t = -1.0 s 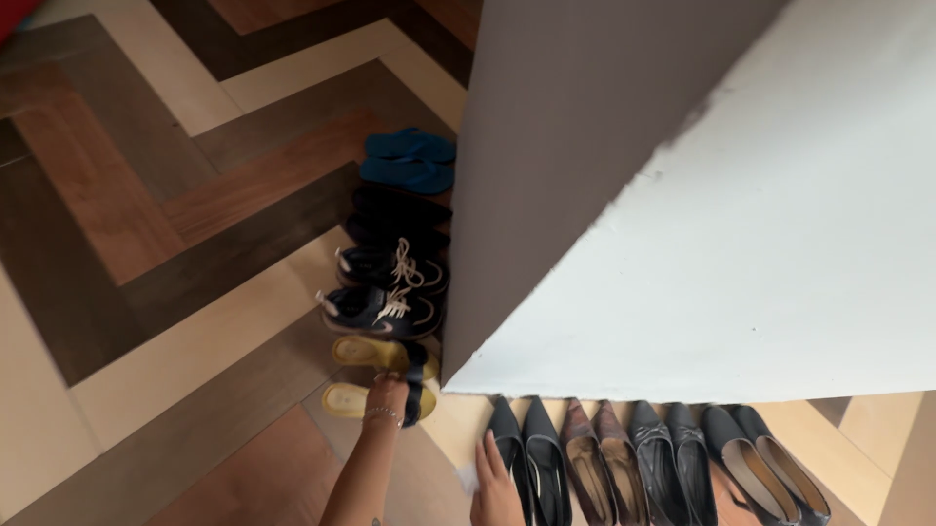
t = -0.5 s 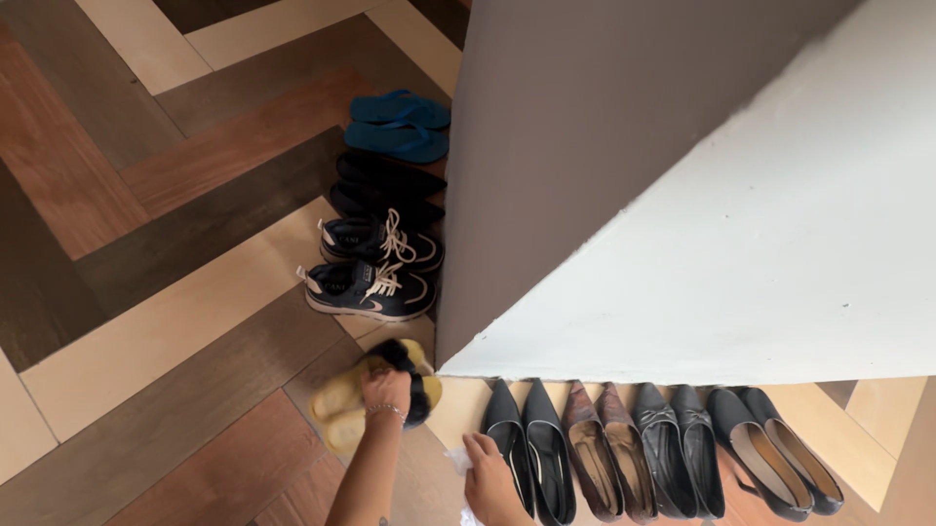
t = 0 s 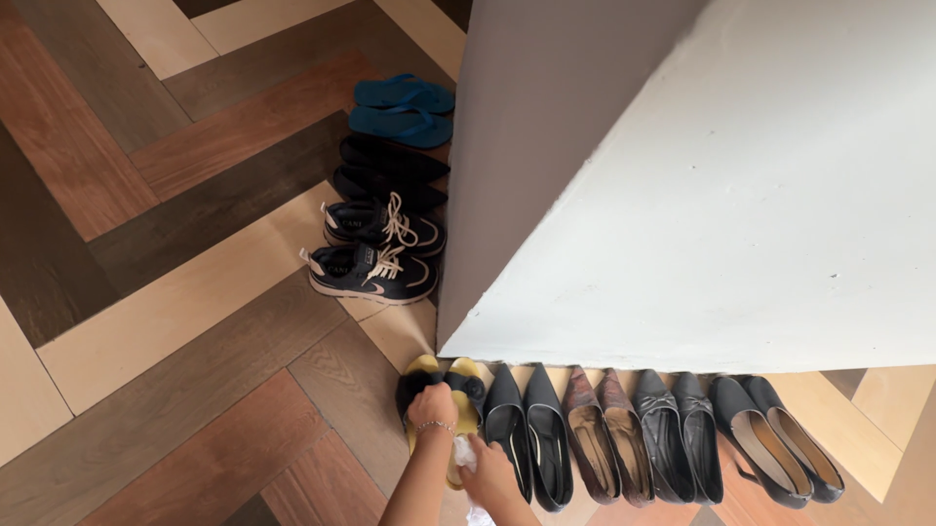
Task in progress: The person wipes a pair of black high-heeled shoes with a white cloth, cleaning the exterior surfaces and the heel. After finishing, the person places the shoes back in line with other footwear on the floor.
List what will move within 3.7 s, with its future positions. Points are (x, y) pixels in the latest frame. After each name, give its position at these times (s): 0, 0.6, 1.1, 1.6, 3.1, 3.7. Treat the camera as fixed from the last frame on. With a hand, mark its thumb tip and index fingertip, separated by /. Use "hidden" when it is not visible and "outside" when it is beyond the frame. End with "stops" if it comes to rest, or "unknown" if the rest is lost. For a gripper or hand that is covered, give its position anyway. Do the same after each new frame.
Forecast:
black sneaker with cream laces: (371, 273) (371, 273) (371, 273) (371, 273) (371, 273) (390, 314)
left hand: (442, 398)/(443, 399) (450, 464)/(425, 426) (447, 465)/(424, 409) (446, 461)/(432, 399) (248, 311)/(243, 259) (313, 292)/(334, 250)
right hand: (461, 466)/(472, 430) (471, 457)/(474, 410) (481, 471)/(488, 417) (453, 455)/(479, 409) (309, 325)/(334, 284) (328, 348)/(357, 342)

